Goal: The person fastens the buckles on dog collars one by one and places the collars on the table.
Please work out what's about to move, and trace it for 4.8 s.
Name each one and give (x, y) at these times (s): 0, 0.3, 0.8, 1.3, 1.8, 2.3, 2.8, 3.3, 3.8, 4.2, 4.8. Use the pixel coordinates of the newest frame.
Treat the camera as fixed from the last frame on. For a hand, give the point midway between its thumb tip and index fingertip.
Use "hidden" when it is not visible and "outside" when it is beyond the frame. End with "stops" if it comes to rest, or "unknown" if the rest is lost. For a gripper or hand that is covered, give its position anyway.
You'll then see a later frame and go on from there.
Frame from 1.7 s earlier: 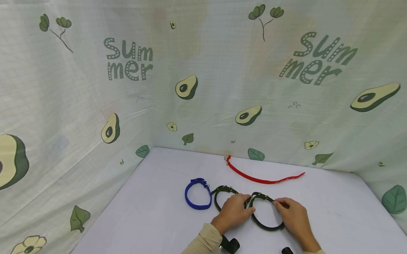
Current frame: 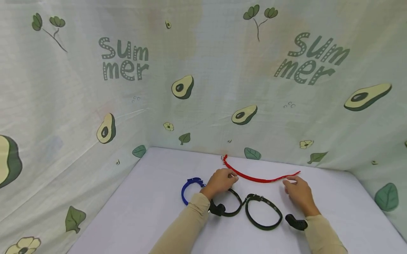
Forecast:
red dog collar: (259, 179) (259, 179) (260, 180) (261, 181) (261, 183) (259, 185) (258, 190) (258, 193) (254, 198) (254, 201) (253, 206)
left hand: (239, 180) (236, 174) (236, 169) (235, 173) (235, 175) (233, 171) (236, 171) (231, 165) (227, 170) (226, 171) (230, 174)

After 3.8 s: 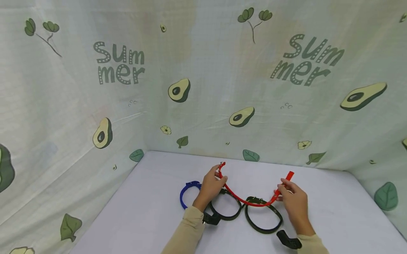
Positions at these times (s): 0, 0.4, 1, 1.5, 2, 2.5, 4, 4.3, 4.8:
red dog collar: (252, 200) (252, 204) (251, 209) (249, 210) (247, 209) (245, 209) stops
left hand: (225, 172) (224, 174) (228, 177) (230, 178) (233, 180) (235, 180) (240, 183) stops
right hand: (284, 184) (288, 182) (281, 185) (275, 185) (265, 186) (255, 189) (250, 194) (249, 194) (249, 191)

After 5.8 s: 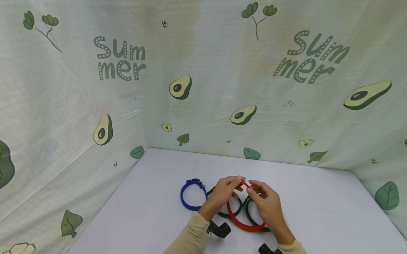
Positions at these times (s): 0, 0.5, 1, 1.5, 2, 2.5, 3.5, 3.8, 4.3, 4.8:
left hand: (246, 183) (249, 183) (246, 179) (242, 176) (237, 173) (253, 190) stops
right hand: (250, 188) (249, 187) (249, 190) (249, 192) (251, 193) (253, 191) (261, 184) (263, 182) stops

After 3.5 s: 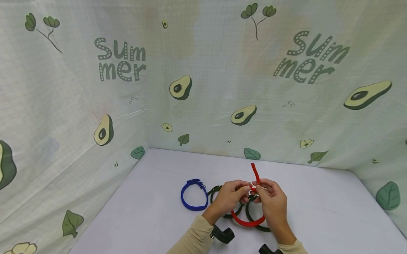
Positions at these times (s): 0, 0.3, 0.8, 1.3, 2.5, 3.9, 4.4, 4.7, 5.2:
left hand: (254, 190) (254, 190) (254, 190) (253, 188) (251, 185) (252, 185) (249, 181) (243, 177) (241, 175)

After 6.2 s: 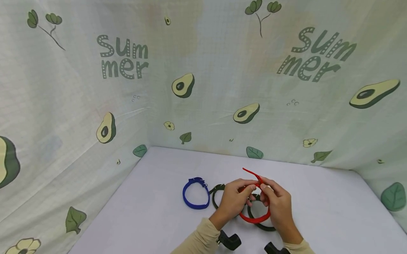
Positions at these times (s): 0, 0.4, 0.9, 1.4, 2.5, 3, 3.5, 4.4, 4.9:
left hand: (260, 187) (259, 187) (261, 188) (258, 186) (257, 188) (256, 188) (255, 187) (252, 184) (252, 184)

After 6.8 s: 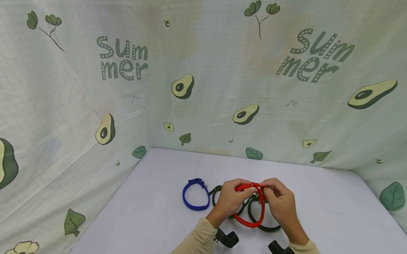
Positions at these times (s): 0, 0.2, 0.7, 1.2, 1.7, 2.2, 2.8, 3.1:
right hand: (266, 187) (266, 187) (266, 188) (261, 186) (258, 188) (257, 189) (261, 188) (263, 191)

